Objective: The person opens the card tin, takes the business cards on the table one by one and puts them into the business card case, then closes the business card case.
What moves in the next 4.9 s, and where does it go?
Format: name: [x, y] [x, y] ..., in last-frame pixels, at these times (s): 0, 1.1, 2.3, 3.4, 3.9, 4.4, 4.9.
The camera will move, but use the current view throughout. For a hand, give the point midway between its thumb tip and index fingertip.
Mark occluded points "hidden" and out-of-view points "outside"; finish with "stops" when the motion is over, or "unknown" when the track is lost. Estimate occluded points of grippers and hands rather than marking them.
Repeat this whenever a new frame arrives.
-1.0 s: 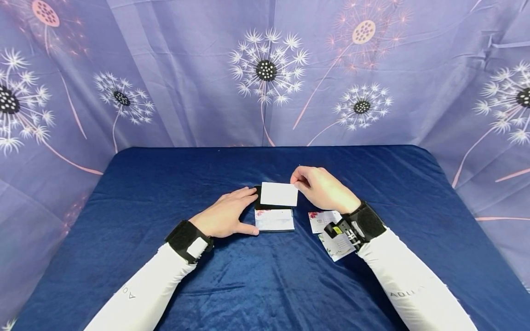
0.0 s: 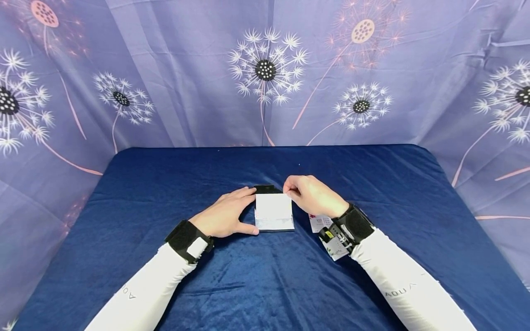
plain white business card: [273, 205] [273, 214] stops
business card with red flowers: [318, 222] [318, 222] [318, 222] [318, 222] [329, 220] stops
right hand: [289, 193] [288, 204] [295, 203] [337, 210] [342, 219] [345, 219] [346, 210]

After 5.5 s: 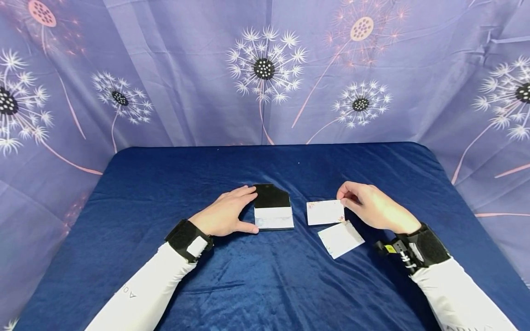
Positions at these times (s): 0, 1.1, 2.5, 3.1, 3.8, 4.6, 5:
business card with red flowers: [325, 212] [304, 196] [273, 197] [272, 204] [273, 211] [273, 215] [273, 215]
right hand: [344, 202] [323, 186] [291, 186] [290, 192] [290, 202] [289, 209] [295, 204]

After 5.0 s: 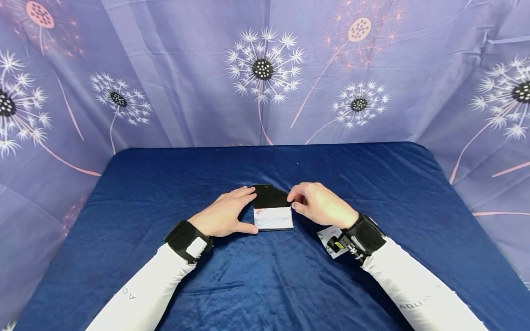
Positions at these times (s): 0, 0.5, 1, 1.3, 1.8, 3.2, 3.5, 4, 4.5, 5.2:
business card with green leaves: [332, 243] [332, 243] [332, 243] [340, 240] [340, 232] [328, 206] [321, 200] [304, 192] [289, 189] [274, 194]
right hand: [294, 204] [317, 205] [341, 220] [349, 231] [352, 227] [346, 198] [339, 191] [323, 183] [307, 181] [292, 184]

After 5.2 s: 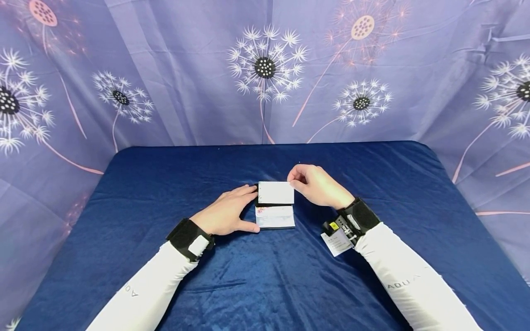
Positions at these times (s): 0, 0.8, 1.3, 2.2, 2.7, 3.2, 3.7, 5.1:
business card with green leaves: [276, 193] [274, 200] [274, 203] [274, 210] stops
right hand: [294, 183] [290, 189] [290, 193] [290, 201] [290, 204] [290, 207] [293, 204] [341, 219]

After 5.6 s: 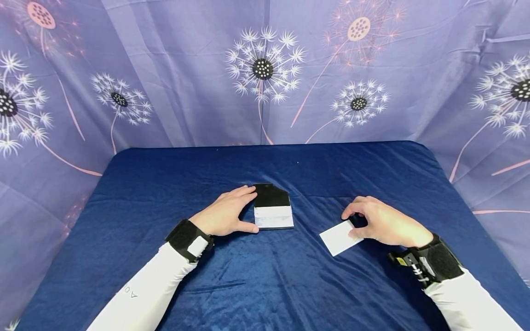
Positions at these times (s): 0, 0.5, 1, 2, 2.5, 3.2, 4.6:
business card with yellow mark: [341, 237] [341, 235] [336, 227] [324, 210] [312, 200] [291, 194] [272, 199]
right hand: [348, 227] [352, 228] [349, 218] [338, 201] [327, 192] [306, 184] [285, 189]

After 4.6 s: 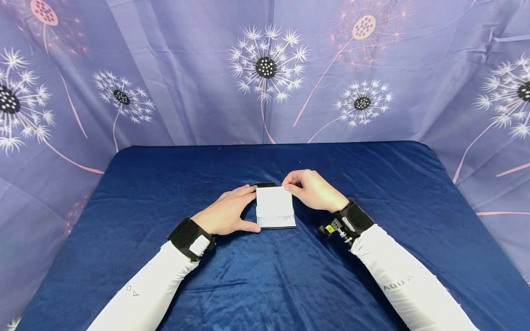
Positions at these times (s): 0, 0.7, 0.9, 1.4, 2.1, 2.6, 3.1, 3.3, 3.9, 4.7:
business card with yellow mark: [274, 199] [275, 205] [275, 205] [275, 208] stops
right hand: [287, 188] [288, 194] [288, 196] [288, 199] [289, 202] [288, 203] [287, 205] [288, 203] [294, 211] [295, 217]

